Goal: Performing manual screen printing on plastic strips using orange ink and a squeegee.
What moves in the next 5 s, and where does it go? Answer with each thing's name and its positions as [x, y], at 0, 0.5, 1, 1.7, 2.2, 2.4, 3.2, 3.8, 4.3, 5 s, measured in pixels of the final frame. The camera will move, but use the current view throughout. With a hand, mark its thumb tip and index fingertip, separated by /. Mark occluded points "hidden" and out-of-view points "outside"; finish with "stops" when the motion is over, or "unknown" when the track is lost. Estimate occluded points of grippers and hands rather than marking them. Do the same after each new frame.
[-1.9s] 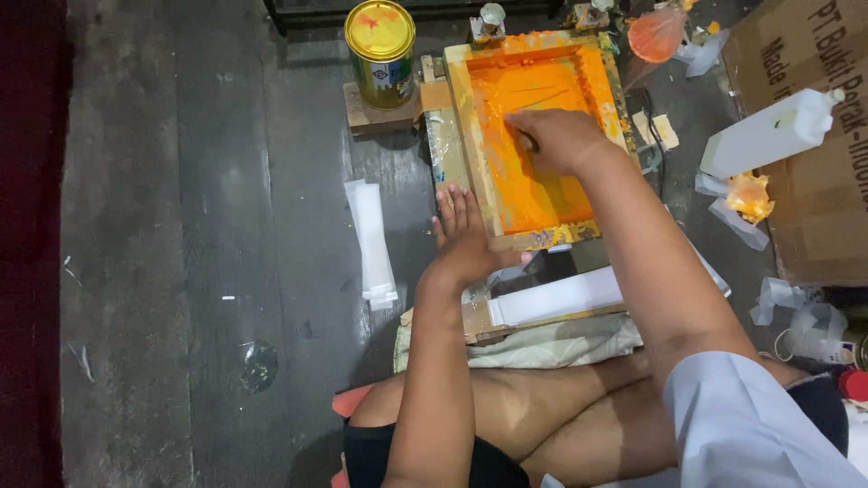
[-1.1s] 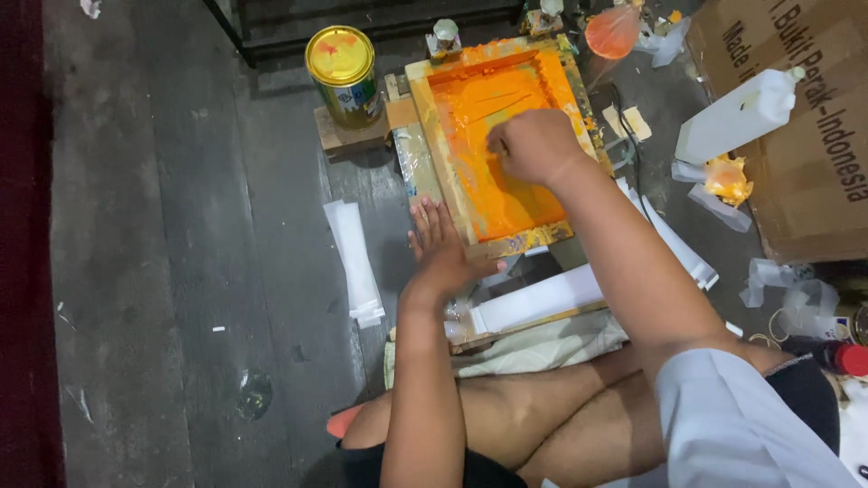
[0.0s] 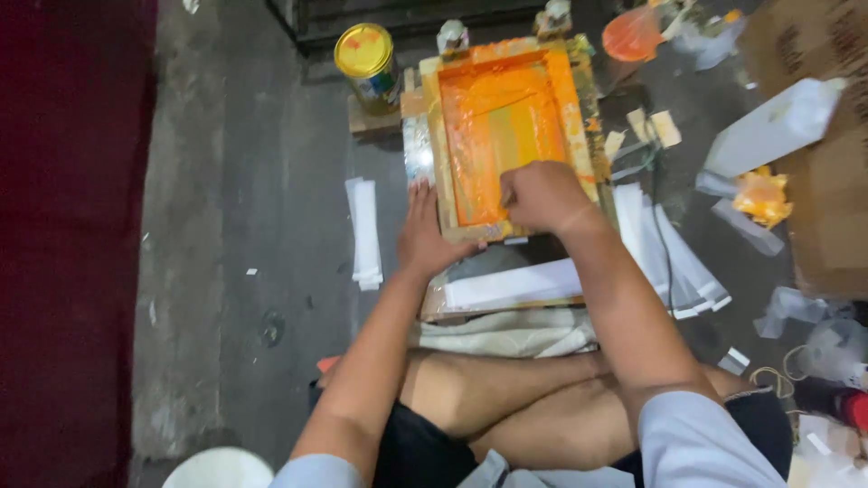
wooden squeegee: [532, 192] [517, 134] [520, 212] [505, 138] [529, 216] [519, 196] [520, 169] [525, 218] [527, 151] [523, 174]
right hand: [516, 209]/[512, 202] [508, 144]/[504, 145] [504, 218]/[492, 206] [499, 155]/[483, 131] [524, 225]/[522, 224] [513, 206]/[509, 203] [508, 190]/[504, 184] [513, 236]/[515, 233] [506, 172]/[494, 140] [511, 191]/[491, 162]

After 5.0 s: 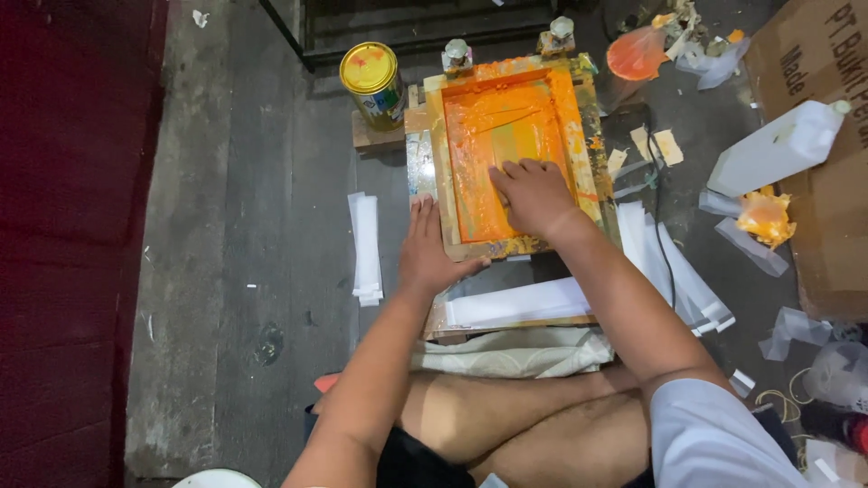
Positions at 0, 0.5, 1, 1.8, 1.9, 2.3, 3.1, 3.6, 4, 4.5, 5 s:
wooden squeegee: [523, 182] [530, 225] [522, 207] [512, 173] [514, 182] [515, 223] [517, 165] [517, 175] [526, 221] [515, 158] [516, 175]
right hand: [511, 198]/[491, 169] [518, 239]/[516, 239] [533, 217]/[509, 208] [510, 192]/[494, 161] [512, 199]/[496, 169] [517, 230]/[498, 223] [514, 184]/[498, 149] [510, 191]/[494, 164] [523, 229]/[515, 219] [506, 176]/[494, 150] [509, 191]/[491, 164]

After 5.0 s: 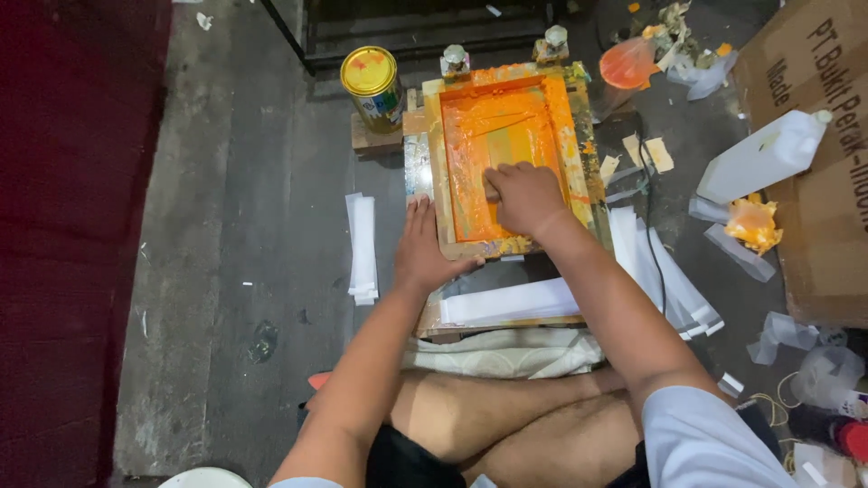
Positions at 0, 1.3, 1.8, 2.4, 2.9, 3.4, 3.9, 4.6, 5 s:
wooden squeegee: [511, 184] [588, 213] [592, 206] [599, 176] [603, 161] [593, 179] [586, 200] [583, 208] [583, 208]
orange-inked wooden screen frame: [505, 161] [505, 161] [506, 154] [500, 140] [504, 135] [498, 146] [503, 147] [499, 162] [499, 162]
translucent plastic strip: hidden [525, 271] [525, 271] [525, 271] [515, 237] [514, 301] [515, 340] [501, 315] [516, 286]
left hand: [481, 262]/[434, 203] [480, 264]/[435, 203] [475, 252]/[428, 202] [470, 254]/[447, 236] [499, 254]/[499, 240] [471, 311]/[476, 297] [454, 316]/[452, 306] [484, 304]/[477, 292] [494, 296]/[493, 289]
right hand: [503, 200]/[487, 173] [575, 235]/[568, 195] [568, 246]/[564, 199] [574, 220]/[585, 180] [572, 205]/[599, 157] [572, 221]/[585, 177] [566, 237]/[570, 191] [507, 302]/[499, 281] [515, 276]/[516, 266]

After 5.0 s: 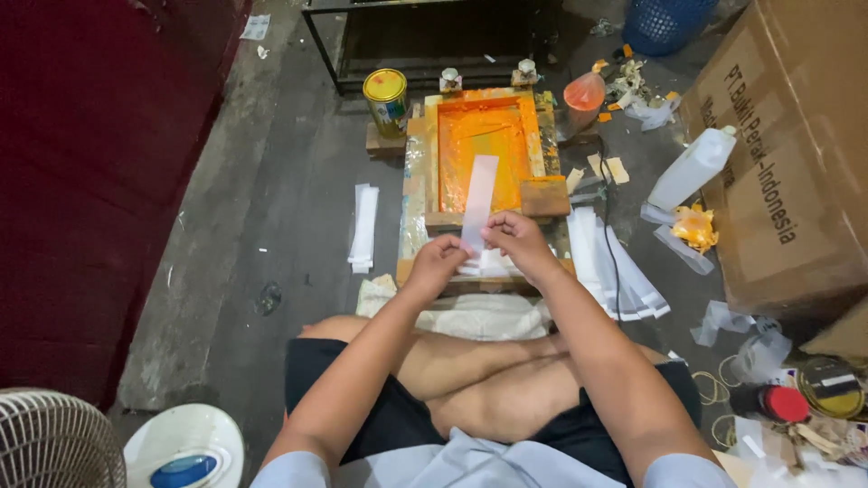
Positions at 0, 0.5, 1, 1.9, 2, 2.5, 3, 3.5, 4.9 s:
translucent plastic strip: [479, 206] [486, 202] [477, 195] [481, 210] [484, 211] [492, 190] [477, 179] [490, 203] [477, 215]
left hand: [467, 254]/[467, 250] [477, 269]/[478, 264] [457, 271]/[476, 270] [462, 270]/[475, 264] [464, 275]/[478, 264] [466, 262]/[477, 244] [466, 256]/[470, 233] [470, 273]/[485, 251] [453, 251]/[464, 250]
right hand: [485, 233]/[486, 227] [507, 201]/[507, 202] [524, 189]/[520, 189] [539, 189]/[534, 178] [541, 188]/[536, 176] [537, 189]/[515, 186] [477, 247]/[470, 224] [535, 205]/[533, 195] [545, 199]/[551, 194]

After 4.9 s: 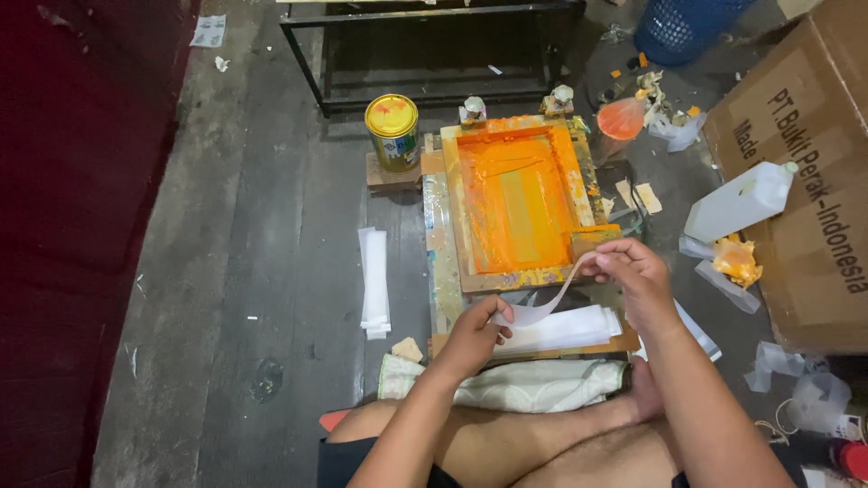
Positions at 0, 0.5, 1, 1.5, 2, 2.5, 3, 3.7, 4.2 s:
translucent plastic strip: [549, 302] [557, 286] [561, 284] [561, 280] [559, 283] [489, 282] [388, 252] [375, 256] [373, 258]
left hand: [495, 320]/[510, 320] [520, 326]/[519, 302] [502, 324]/[519, 302] [507, 325]/[518, 307] [501, 330]/[518, 313] [422, 328]/[437, 321] [372, 309]/[383, 301] [384, 301]/[384, 307] [395, 294]/[378, 292]
right hand: [599, 256]/[601, 247] [609, 256]/[616, 241] [602, 253]/[607, 235] [593, 255]/[593, 254] [609, 244]/[608, 240] [541, 270]/[542, 260] [415, 220]/[408, 215] [391, 223]/[381, 223] [387, 238]/[367, 224]

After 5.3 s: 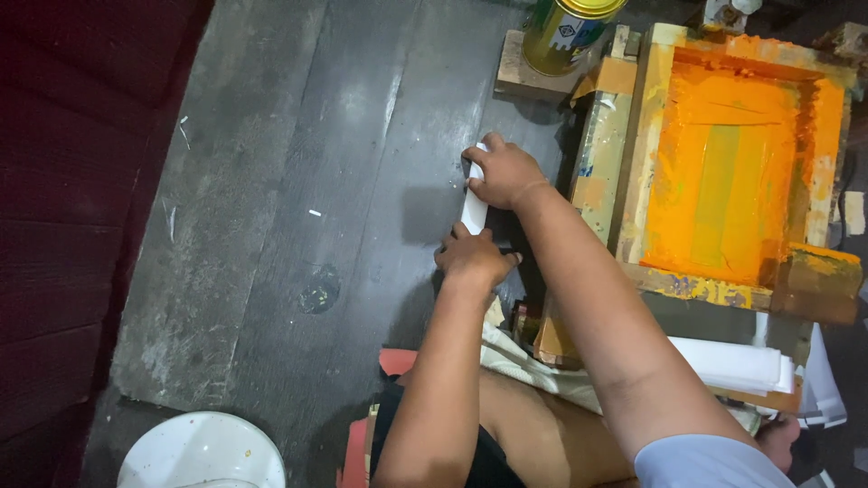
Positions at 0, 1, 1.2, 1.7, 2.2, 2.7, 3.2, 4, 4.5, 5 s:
stack of white plastic strips: [473, 213] [473, 211] [472, 210] [477, 207] [495, 242] stops
left hand: [508, 255]/[487, 238] [508, 254]/[485, 235] [507, 254]/[485, 234] [514, 247]/[481, 209] [542, 266]/[491, 181] [623, 378]/[639, 317] [607, 355]/[607, 310] [596, 342]/[607, 306] [606, 347]/[616, 316] [618, 344]/[628, 312]
right hand: [472, 181]/[469, 155] [473, 179]/[469, 157] [473, 179]/[470, 160] [479, 171]/[484, 153] [646, 290]/[653, 266] [832, 449]/[860, 423] [736, 379]/[745, 334] [723, 359]/[719, 319] [744, 377]/[747, 340] [759, 380]/[765, 343]

